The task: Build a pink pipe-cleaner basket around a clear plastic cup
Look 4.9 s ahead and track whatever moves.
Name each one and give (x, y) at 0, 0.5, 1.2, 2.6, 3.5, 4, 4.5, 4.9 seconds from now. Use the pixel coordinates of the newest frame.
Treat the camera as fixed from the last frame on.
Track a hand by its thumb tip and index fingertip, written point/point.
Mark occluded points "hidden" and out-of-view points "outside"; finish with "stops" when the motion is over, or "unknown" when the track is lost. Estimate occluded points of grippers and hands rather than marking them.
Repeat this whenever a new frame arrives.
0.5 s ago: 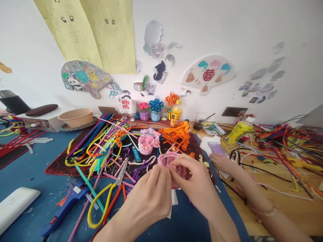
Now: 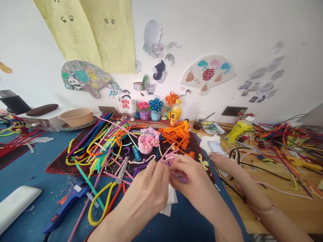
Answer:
pink pipe-cleaner basket around a clear cup: (174, 168) (171, 176) (166, 186) (162, 179) (162, 177) (163, 173) (172, 169) (172, 168)
left hand: (161, 174)/(164, 178) (139, 163)/(138, 172) (167, 178)/(166, 176) (160, 169)/(160, 170) (159, 169)/(162, 168) (157, 168)/(161, 170) (159, 176)/(165, 179) (118, 182)/(121, 178)
right hand: (169, 172)/(170, 181) (177, 169)/(176, 175) (167, 178)/(167, 182) (159, 183)/(160, 161) (160, 181)/(165, 154) (158, 176)/(165, 155) (157, 185)/(175, 150) (157, 183)/(168, 156)

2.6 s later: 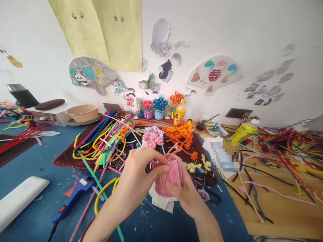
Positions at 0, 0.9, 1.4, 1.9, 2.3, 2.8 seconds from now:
pink pipe-cleaner basket around a clear cup: (168, 175) (167, 174) (169, 170) (178, 166) (177, 166) (164, 170)
left hand: (166, 166)/(166, 166) (165, 166)/(168, 165) (163, 165)/(167, 167) (166, 173)/(172, 175) (125, 176)/(129, 172) (71, 206)/(62, 200)
right hand: (166, 179)/(166, 159) (166, 178)/(170, 152) (164, 172)/(170, 153) (164, 181)/(180, 148) (163, 179)/(173, 154) (158, 178)/(169, 157)

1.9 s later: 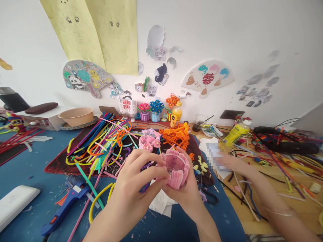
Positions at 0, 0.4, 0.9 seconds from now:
pink pipe-cleaner basket around a clear cup: (175, 169) (174, 169) (161, 173)
left hand: (163, 176)/(169, 179) (122, 181)/(125, 177) (63, 215)/(54, 209)
right hand: (161, 185)/(177, 150) (160, 182)/(169, 156) (156, 181)/(166, 159)

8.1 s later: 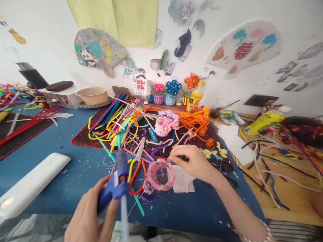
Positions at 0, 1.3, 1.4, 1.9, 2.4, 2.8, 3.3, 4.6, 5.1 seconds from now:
pink pipe-cleaner basket around a clear cup: (160, 175) (175, 167) (175, 166) (183, 171) (190, 173) (193, 154) (191, 154) (187, 154) (181, 157)
right hand: (169, 157)/(172, 167) (192, 160)/(188, 168) (197, 163)/(188, 159) (208, 187)/(198, 161) (221, 191)/(209, 147) (185, 162)/(194, 138) (186, 157)/(193, 138) (189, 156)/(189, 138) (180, 160)/(184, 143)

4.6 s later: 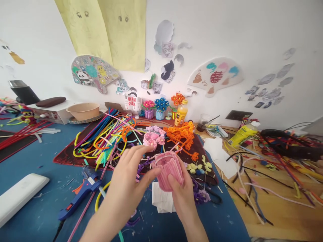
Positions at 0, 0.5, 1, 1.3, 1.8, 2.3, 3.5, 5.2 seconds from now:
pink pipe-cleaner basket around a clear cup: (169, 171) (162, 174) (159, 174) (158, 172) (159, 171) (158, 171) (156, 173) (160, 175)
left hand: (158, 164)/(154, 150) (162, 171)/(152, 150) (158, 172)/(149, 150) (157, 172)/(150, 148) (157, 172)/(152, 148) (156, 174)/(152, 148) (155, 169)/(144, 149) unknown
right hand: (169, 174)/(172, 155) (161, 178)/(167, 159) (160, 176)/(162, 158) (161, 175)/(166, 153) (164, 176)/(163, 158) (163, 177)/(165, 157) (158, 178)/(167, 152) (173, 175)/(154, 160)

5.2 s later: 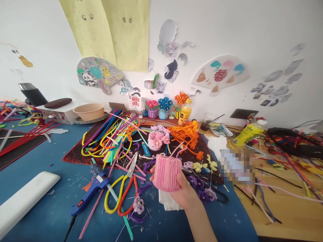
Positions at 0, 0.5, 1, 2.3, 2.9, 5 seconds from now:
pink pipe-cleaner basket around a clear cup: (167, 173) (170, 167) (172, 159) (170, 148) (173, 152) (185, 141)
right hand: (180, 173)/(160, 158) (183, 165)/(164, 154) (183, 160)/(167, 147) (163, 159)/(170, 137) (174, 156)/(166, 141) (190, 138)/(183, 133)

